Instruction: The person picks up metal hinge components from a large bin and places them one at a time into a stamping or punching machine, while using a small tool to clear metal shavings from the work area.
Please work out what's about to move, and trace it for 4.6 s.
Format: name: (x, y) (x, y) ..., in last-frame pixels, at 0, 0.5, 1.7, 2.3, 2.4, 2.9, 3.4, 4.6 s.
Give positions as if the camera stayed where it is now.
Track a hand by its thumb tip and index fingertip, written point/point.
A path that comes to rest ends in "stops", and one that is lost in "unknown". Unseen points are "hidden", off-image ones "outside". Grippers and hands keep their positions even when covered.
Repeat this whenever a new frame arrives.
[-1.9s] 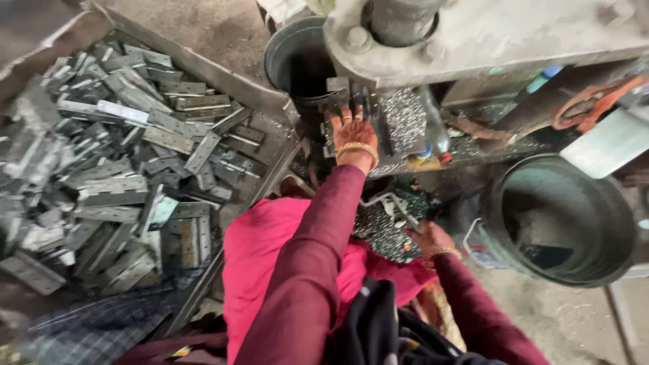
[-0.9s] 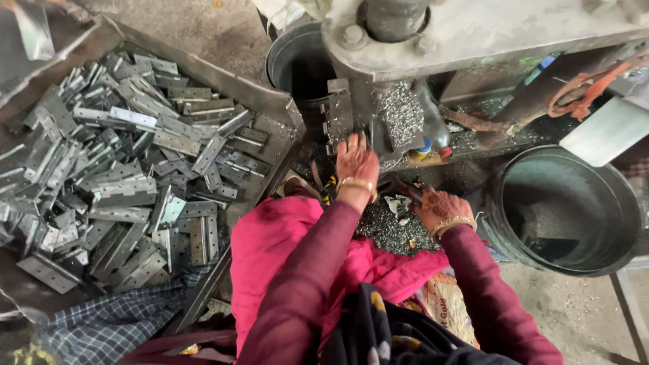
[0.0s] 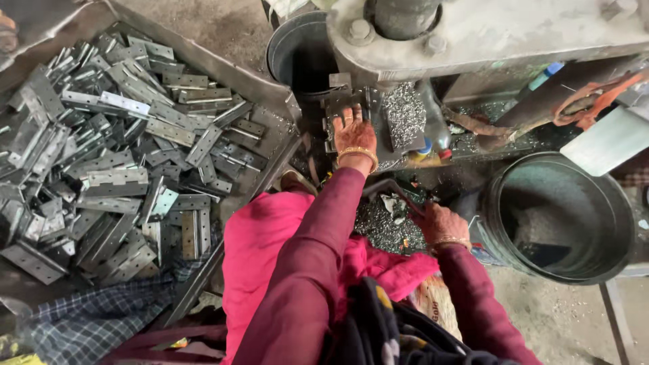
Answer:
bent metal crank handle: (390, 184) (385, 198) (389, 183) (401, 170) (402, 176) (393, 176) (395, 189) (391, 191)
steel hinge: hidden hidden (300, 152) (373, 134) (371, 135) (364, 107) (364, 112) (370, 116)
left hand: (365, 131)/(363, 127) (367, 134)/(363, 130) (297, 152)/(277, 122) (380, 158)/(386, 149) (381, 161)/(380, 148) (373, 147)/(370, 144) (370, 140)/(367, 136) (376, 145)/(370, 129)
right hand: (413, 223)/(428, 226) (402, 231)/(416, 231) (406, 214)/(423, 195) (420, 179)/(431, 165) (429, 184)/(436, 185) (409, 218)/(425, 219) (417, 222)/(430, 223) (414, 228)/(428, 223)

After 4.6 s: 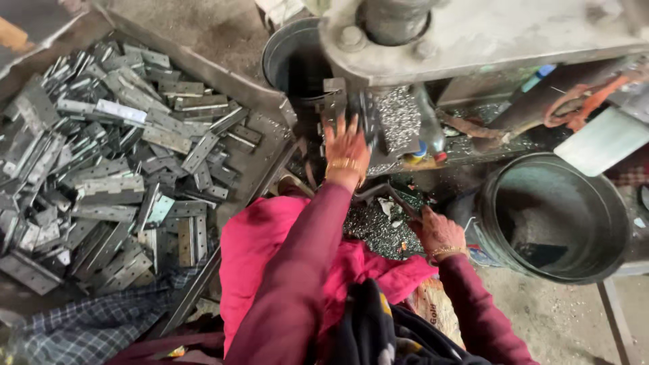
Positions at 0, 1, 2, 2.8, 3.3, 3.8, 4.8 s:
bent metal crank handle: (386, 188) (389, 186) (385, 186) (385, 188) (392, 197) (401, 199) (387, 181)
steel hinge: (201, 151) (201, 151) (201, 151) (201, 151) (201, 151) (215, 170) (365, 139)
left hand: (369, 143)/(363, 127) (370, 144)/(364, 144) (363, 133)/(359, 131) (358, 125)/(356, 116) (235, 143)/(227, 136) (253, 158)/(249, 153) (375, 158)/(371, 150)

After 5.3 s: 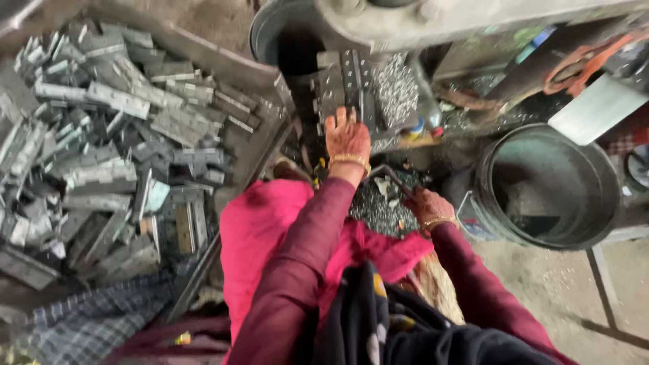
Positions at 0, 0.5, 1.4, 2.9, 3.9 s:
bent metal crank handle: (384, 168) (387, 168) (385, 183) (389, 171) (387, 177)
steel hinge: (356, 101) (357, 103) (353, 88) (367, 110) (353, 91)
left hand: (364, 134)/(361, 131) (363, 127)/(360, 125) (360, 110)/(357, 102) (367, 134)/(361, 134) (358, 122)/(355, 113)
right hand: (408, 199)/(422, 199) (409, 202)/(427, 199) (405, 211)/(415, 208) (408, 198)/(425, 198) (398, 209)/(414, 208)

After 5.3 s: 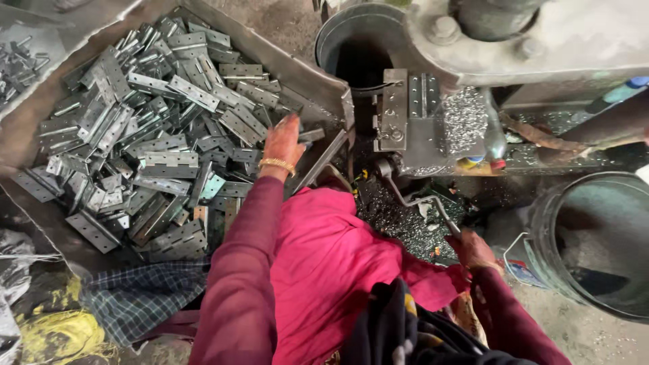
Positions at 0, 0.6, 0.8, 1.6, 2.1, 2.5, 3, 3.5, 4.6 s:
bent metal crank handle: (435, 199) (431, 182) (434, 184) (423, 192) (426, 189) (424, 186) (425, 185) (434, 187) (426, 183)
steel hinge: (304, 138) (413, 133) (411, 123) (406, 114) (406, 109) (408, 99) (408, 101) (412, 109) (409, 107)
left hand: (302, 145)/(297, 119) (416, 161)/(412, 146) (412, 150)/(410, 142) (410, 134)/(407, 123) (405, 132)/(402, 126) (404, 136)/(407, 119) (410, 136)/(404, 115) (421, 140)/(417, 139) (409, 135)/(406, 134)
right hand: (447, 238)/(461, 232) (454, 219)/(469, 207) (455, 209)/(469, 200) (438, 227)/(452, 227) (435, 226)/(448, 229) (435, 225)/(452, 227) (441, 226)/(457, 225) (444, 214)/(459, 213) (445, 219)/(461, 218)

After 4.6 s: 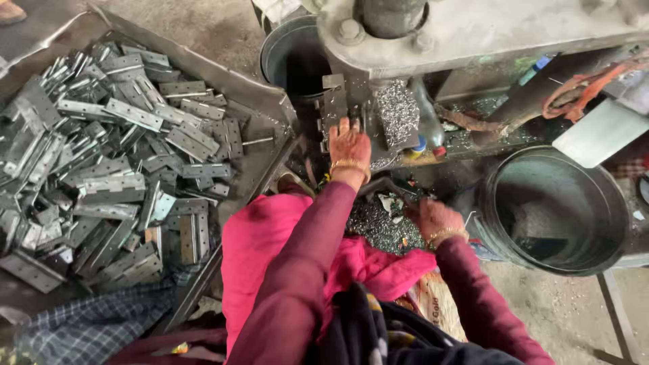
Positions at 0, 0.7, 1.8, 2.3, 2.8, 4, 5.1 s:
bent metal crank handle: (386, 182) (387, 188) (395, 197) (388, 185) (390, 186) (390, 181) (387, 191)
steel hinge: (229, 138) (229, 138) (251, 147) (302, 184) hidden hidden hidden
steel hinge: hidden hidden hidden hidden (228, 142) (357, 124) (358, 120)
left hand: (362, 139)/(359, 138) (358, 133)/(358, 122) (261, 161)/(252, 141) (279, 152)/(272, 139) (230, 152)/(227, 151) (364, 159)/(360, 156) (362, 148)/(362, 143)
right hand: (408, 215)/(423, 212) (398, 223)/(414, 224) (405, 229)/(419, 227) (404, 220)/(419, 224) (408, 222)/(423, 221) (409, 207)/(423, 200) (406, 221)/(425, 218)

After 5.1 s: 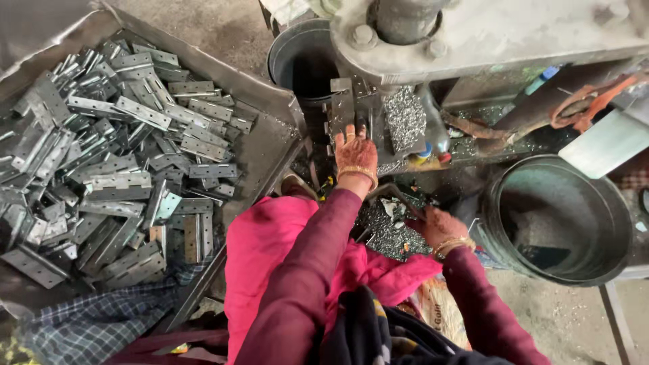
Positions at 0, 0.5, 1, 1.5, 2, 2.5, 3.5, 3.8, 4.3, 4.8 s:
bent metal crank handle: (391, 189) (391, 182) (390, 193) (394, 180) (394, 179) (393, 179) (393, 180) (395, 186) (392, 192) (400, 201)
steel hinge: (364, 118) (363, 104) (360, 101) (370, 124) (368, 126) (365, 120) (362, 102) (366, 102) (362, 107) hidden
left hand: (367, 146)/(367, 141) (368, 135)/(364, 133) (368, 127)/(365, 121) (384, 152)/(389, 143) (373, 154)/(368, 150) (372, 146)/(367, 145) (364, 129)/(364, 125) (367, 132)/(365, 127) (362, 138)/(359, 120) (244, 136)/(245, 136)
right hand: (409, 220)/(429, 217) (407, 222)/(424, 224) (403, 223)/(416, 216) (408, 205)/(426, 197) (413, 185)/(430, 205) (417, 203)/(436, 214) (415, 221)/(433, 224) (409, 221)/(426, 223) (410, 232)/(426, 234) (419, 237)/(434, 237)

